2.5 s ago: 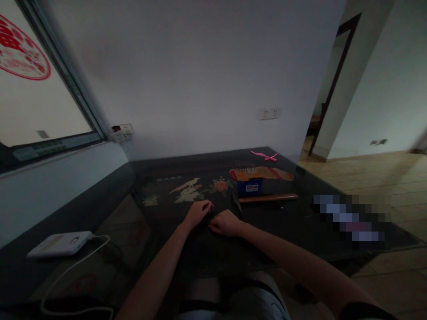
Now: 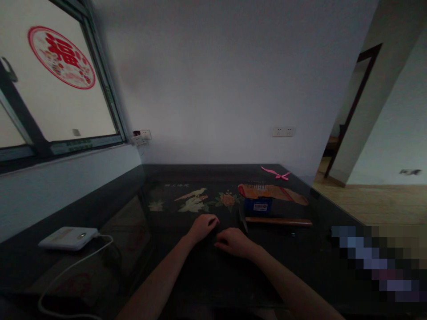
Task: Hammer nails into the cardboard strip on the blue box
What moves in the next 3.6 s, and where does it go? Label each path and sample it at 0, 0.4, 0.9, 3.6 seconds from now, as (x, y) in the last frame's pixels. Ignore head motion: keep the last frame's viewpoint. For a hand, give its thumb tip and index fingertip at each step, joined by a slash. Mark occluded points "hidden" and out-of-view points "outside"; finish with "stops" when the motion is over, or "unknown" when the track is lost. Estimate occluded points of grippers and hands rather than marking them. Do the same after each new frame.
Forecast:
blue box with cardboard strip: (258, 199) (258, 199) (258, 199) (228, 196)
bunch of metal nails: (258, 188) (258, 188) (258, 188) (226, 186)
left hand: (217, 222)/(219, 225) (217, 223)/(219, 226) (217, 223)/(220, 227) (207, 208)/(210, 207)
right hand: (217, 247)/(220, 248) (217, 246)/(222, 248) (219, 245)/(221, 246) (231, 190)/(231, 189)

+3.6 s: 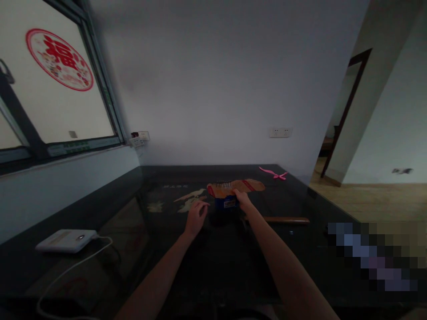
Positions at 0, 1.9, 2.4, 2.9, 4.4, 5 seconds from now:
blue box with cardboard strip: (226, 196) (225, 221) stops
bunch of metal nails: (225, 186) (225, 203) stops
left hand: (206, 207)/(209, 207) (207, 208)/(210, 206) (208, 198)/(209, 189) (218, 208)/(217, 201) (216, 206)/(216, 206) (216, 206)/(216, 207)

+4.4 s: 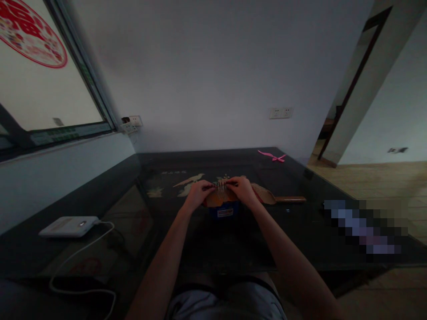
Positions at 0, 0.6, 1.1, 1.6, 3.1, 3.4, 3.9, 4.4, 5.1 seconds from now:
left hand: (214, 188)/(215, 189) (215, 188)/(215, 190) (215, 186)/(214, 190) (174, 188)/(175, 188) (166, 202)/(168, 201) stops
right hand: (227, 186)/(223, 184) (226, 181)/(225, 181) (227, 185)/(223, 184) (230, 180)/(228, 180) (177, 232)/(171, 234) (170, 218)/(168, 220) (170, 207)/(169, 209) stops

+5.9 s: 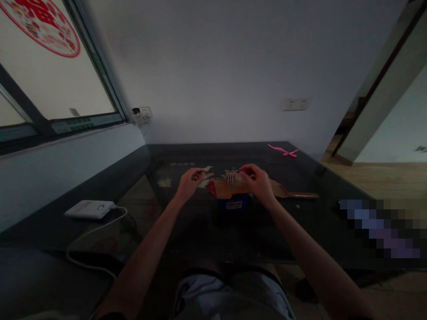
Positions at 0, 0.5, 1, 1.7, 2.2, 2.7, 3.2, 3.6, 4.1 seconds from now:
bunch of metal nails: (232, 179) (230, 179) (231, 179) (234, 178) (230, 179) (229, 177) (228, 176) (203, 176) (168, 193)
left hand: (202, 177)/(204, 173) (229, 182)/(229, 182) (228, 182)/(229, 184) (230, 182)/(230, 184) (227, 181)/(229, 182) (227, 180)/(229, 180) (227, 176)/(227, 179) (204, 174)/(204, 175) (168, 193)/(168, 192)
right hand: (240, 177)/(237, 176) (233, 181)/(230, 179) (232, 180)/(230, 178) (240, 162)/(239, 163) (231, 166)/(232, 169) (232, 167)/(232, 170) (231, 169)/(231, 171) stops

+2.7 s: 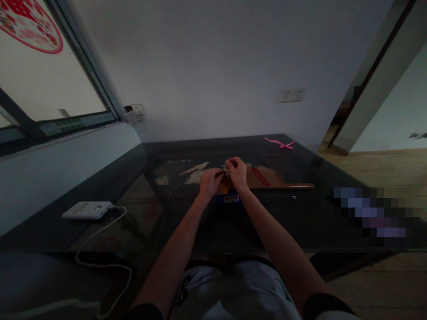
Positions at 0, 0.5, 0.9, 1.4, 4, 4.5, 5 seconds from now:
bunch of metal nails: (225, 172) (224, 170) (199, 171) (165, 190) (170, 193) (172, 192) hidden
left hand: (224, 174)/(225, 174) (223, 170)/(223, 173) (200, 170)/(200, 170) (166, 190)/(166, 189) (170, 190)/(170, 190) (170, 189)/(172, 188) (184, 194)/(189, 186)
right hand: (228, 161)/(228, 164) (227, 163)/(227, 165) (225, 163)/(226, 166) (224, 163)/(225, 166) (184, 191)/(182, 192) (185, 194)/(178, 192) (214, 235)/(204, 236)

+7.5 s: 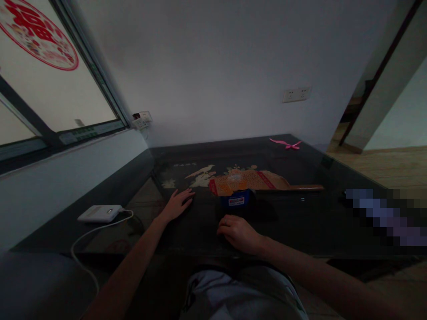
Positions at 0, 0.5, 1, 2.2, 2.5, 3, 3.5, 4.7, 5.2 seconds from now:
blue box with cardboard strip: (235, 191) (235, 191) (235, 191) (235, 191) (236, 193) (236, 193) (236, 192) (172, 180) (173, 180)
wooden-handled hammer: (290, 188) (290, 188) (290, 188) (290, 188) (288, 189) (289, 194) (285, 201) (259, 204) (225, 193)
left hand: (191, 200)/(195, 194) (177, 194)/(179, 193) (175, 196)/(178, 195) (219, 183)/(219, 172) (250, 198)/(249, 169) (244, 201)/(248, 173) (246, 200)/(249, 172) (181, 178)/(174, 163) (182, 179)/(178, 162)
right hand: (224, 233)/(218, 237) (224, 233)/(217, 236) (225, 233)/(218, 236) (291, 196)/(283, 188) (281, 195)/(279, 186) (284, 195)/(280, 192) (303, 210)/(301, 206) (276, 225)/(272, 219) (231, 208)/(232, 203)

